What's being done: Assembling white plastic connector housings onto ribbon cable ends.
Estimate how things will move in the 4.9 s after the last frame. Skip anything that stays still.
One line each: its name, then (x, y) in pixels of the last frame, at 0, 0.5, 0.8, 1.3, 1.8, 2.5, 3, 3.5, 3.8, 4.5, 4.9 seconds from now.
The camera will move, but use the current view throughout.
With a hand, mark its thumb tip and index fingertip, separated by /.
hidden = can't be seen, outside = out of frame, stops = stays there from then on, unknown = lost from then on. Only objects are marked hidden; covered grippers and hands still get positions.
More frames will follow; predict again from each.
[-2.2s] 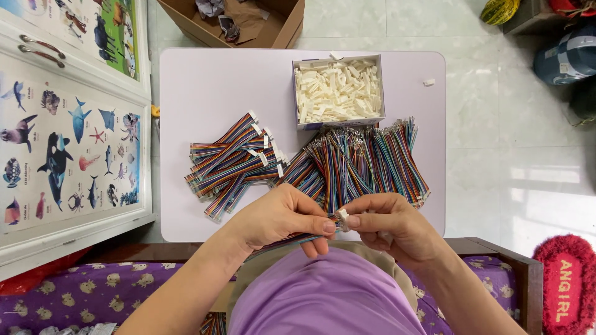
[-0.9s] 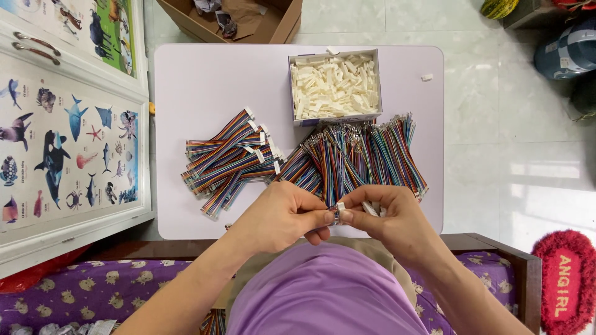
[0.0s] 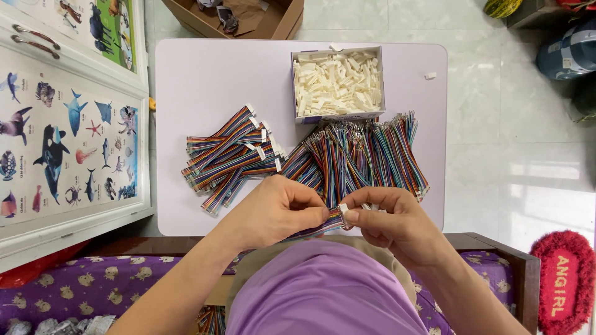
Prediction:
rainbow ribbon cable: (287, 239) (290, 240) (289, 241) (285, 245) (290, 234) (279, 211) (286, 212) (283, 217) (281, 214) (227, 148) (230, 149)
white connector housing: (344, 214) (347, 213) (345, 215) (344, 218) (345, 213) (335, 207) (337, 203) (330, 204) (336, 200) (266, 141) (271, 153)
handful of white connector housings: (372, 207) (373, 207) (372, 208) (369, 210) (374, 207) (366, 206) (366, 204) (358, 205) (369, 224) (410, 196) hidden
left hand: (323, 214)/(324, 223) (327, 216)/(326, 221) (327, 218)/(325, 224) (324, 224)/(320, 225) (329, 211)/(325, 215) (324, 213)/(316, 224) (325, 208)/(323, 217) (321, 212)/(314, 216) (320, 219)/(314, 210) (272, 162)/(265, 151) (323, 213)/(329, 192)
right hand: (351, 215)/(345, 210) (355, 214)/(347, 209) (352, 216)/(345, 212) (352, 218)/(344, 214) (351, 213)/(348, 208) (338, 210)/(338, 209) (343, 204)/(341, 202) (335, 203)/(334, 202) (342, 197)/(341, 196) (402, 161)/(382, 171) (358, 204)/(351, 211)

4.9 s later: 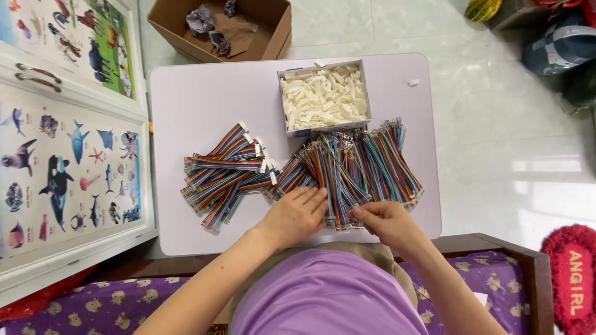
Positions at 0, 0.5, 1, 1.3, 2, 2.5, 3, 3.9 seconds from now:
rainbow ribbon cable: (341, 189) (318, 186) (324, 181) (311, 198) (323, 251) (314, 241) (308, 239) (299, 246)
left hand: (321, 222)/(324, 201) (335, 230)/(345, 226) (336, 224)/(348, 227) (298, 170)/(315, 174) (342, 227)/(350, 230) (336, 207)/(346, 212) (327, 207)/(339, 215) (326, 213)/(335, 221)
right hand: (354, 211)/(348, 218) (347, 234)/(355, 246) (344, 230)/(357, 249) (338, 248)/(347, 256) (350, 191)/(334, 204) (356, 180)/(335, 197) (357, 180)/(328, 200) (342, 196)/(326, 203)

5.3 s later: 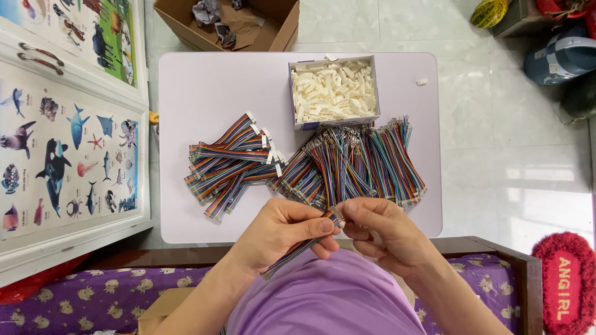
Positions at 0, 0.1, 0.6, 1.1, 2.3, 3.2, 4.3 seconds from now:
rainbow ribbon cable: (300, 246) (300, 247) (284, 252) (283, 247) (287, 240) (296, 225) (288, 224)
white connector housing: hidden hidden (340, 224) (339, 223) (339, 220) (337, 209) (327, 210)
handful of white connector housings: hidden hidden hidden hidden (373, 218) (368, 209) (358, 212)
left hand: (327, 224)/(333, 231) (330, 226)/(337, 233) (325, 235)/(327, 248) (327, 234)/(327, 240) (327, 224)/(326, 234) (331, 215)/(326, 229) (323, 222)/(313, 232)
right hand: (355, 205)/(336, 211) (348, 216)/(340, 212) (352, 229)/(342, 221) (348, 224)/(337, 221) (342, 224)/(338, 221) (341, 211)/(337, 209) (332, 212)/(328, 211)

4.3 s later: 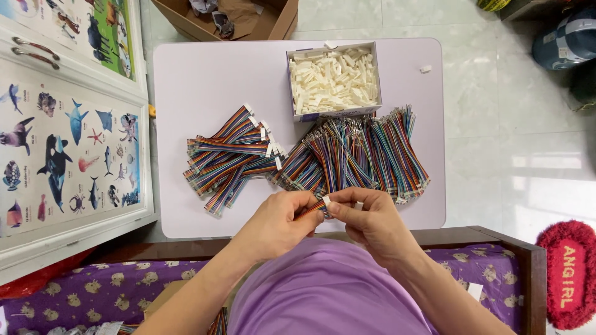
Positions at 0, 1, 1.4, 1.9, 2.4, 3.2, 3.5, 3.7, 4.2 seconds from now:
rainbow ribbon cable: (287, 219) (247, 168) stops
rainbow ribbon cable: hidden hidden (359, 161) (343, 159) (353, 156) (344, 227) (338, 228) (333, 232) (321, 219)
white connector housing: (327, 204) (251, 131) stops
handful of white connector housings: (359, 206) hidden hidden (383, 234) hidden hidden hidden hidden hidden
left hand: (323, 216)/(312, 226) (324, 185)/(321, 168) (357, 184)/(365, 194) (353, 185)/(359, 188) (362, 195)/(373, 192) (368, 197)/(373, 200) (363, 198)/(368, 204) (358, 195)/(364, 201) (345, 185)/(356, 193)
right hand: (332, 206)/(328, 204) (407, 191)/(418, 193) (378, 197)/(377, 207) (371, 201)/(366, 217) (361, 210)/(359, 227) (377, 170)/(358, 182) (372, 167)/(356, 183) (375, 165)/(355, 187) (364, 164)/(353, 182)

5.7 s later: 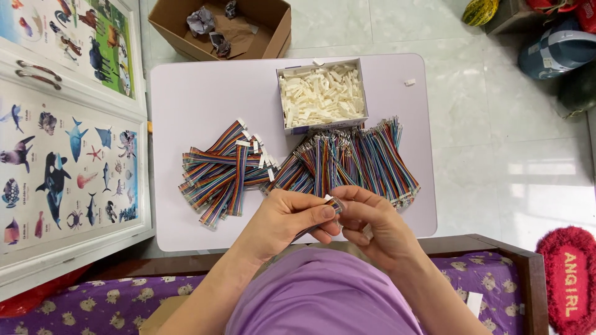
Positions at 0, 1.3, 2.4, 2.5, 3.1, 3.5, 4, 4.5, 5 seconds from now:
rainbow ribbon cable: (300, 233) (277, 238) (284, 236) (285, 235) (289, 221) (235, 172) (241, 164) stops
rainbow ribbon cable: hidden hidden hidden hidden hidden hidden (323, 187) (327, 176) (314, 201)
white connector housing: (329, 198) (333, 220) (335, 213) (334, 218) (330, 204) (303, 174) (270, 138) stops
left hand: (328, 208)/(336, 215) (321, 226)/(320, 236) (326, 216)/(324, 234) (324, 222)/(323, 238) (322, 214)/(313, 222) (272, 166)/(258, 149) (325, 226)/(319, 233) (337, 213)/(348, 209) (309, 163)/(321, 161)
right hand: (344, 205)/(337, 192) (342, 220)/(336, 213) (338, 215)/(332, 213) (335, 219)/(330, 216) (333, 206)/(326, 205) (368, 180)/(360, 186) (332, 213)/(331, 226) (347, 227)/(347, 238) (341, 239)/(334, 242)

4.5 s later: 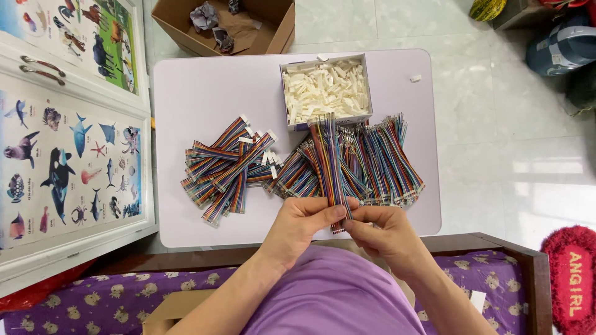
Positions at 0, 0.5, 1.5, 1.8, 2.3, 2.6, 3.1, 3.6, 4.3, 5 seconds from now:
rainbow ribbon cable: (331, 173) (317, 198) (305, 232) (306, 237) (305, 251) (293, 247) (289, 245) (287, 244) (287, 239) (288, 248)
white connector housing: hidden hidden (349, 198) (348, 209) (339, 223) (347, 222) (348, 222) (343, 220) (344, 217) (334, 218)
left hand: (340, 210)/(352, 206) (312, 159)/(325, 158) (329, 204)/(336, 215) (333, 214)/(339, 222) (343, 239)/(346, 246) (336, 232)/(335, 244) (334, 230)/(331, 242) (334, 228)/(328, 239) (335, 229)/(332, 235) (329, 223)/(327, 236)
right hand: (350, 225)/(349, 235) (344, 236)/(337, 239) (356, 194)/(339, 173) (349, 211)/(337, 202) (354, 225)/(340, 216) (357, 223)/(348, 217) (359, 221)/(348, 213) (354, 218)/(345, 211) (350, 217)/(338, 211) (339, 220)/(336, 216)

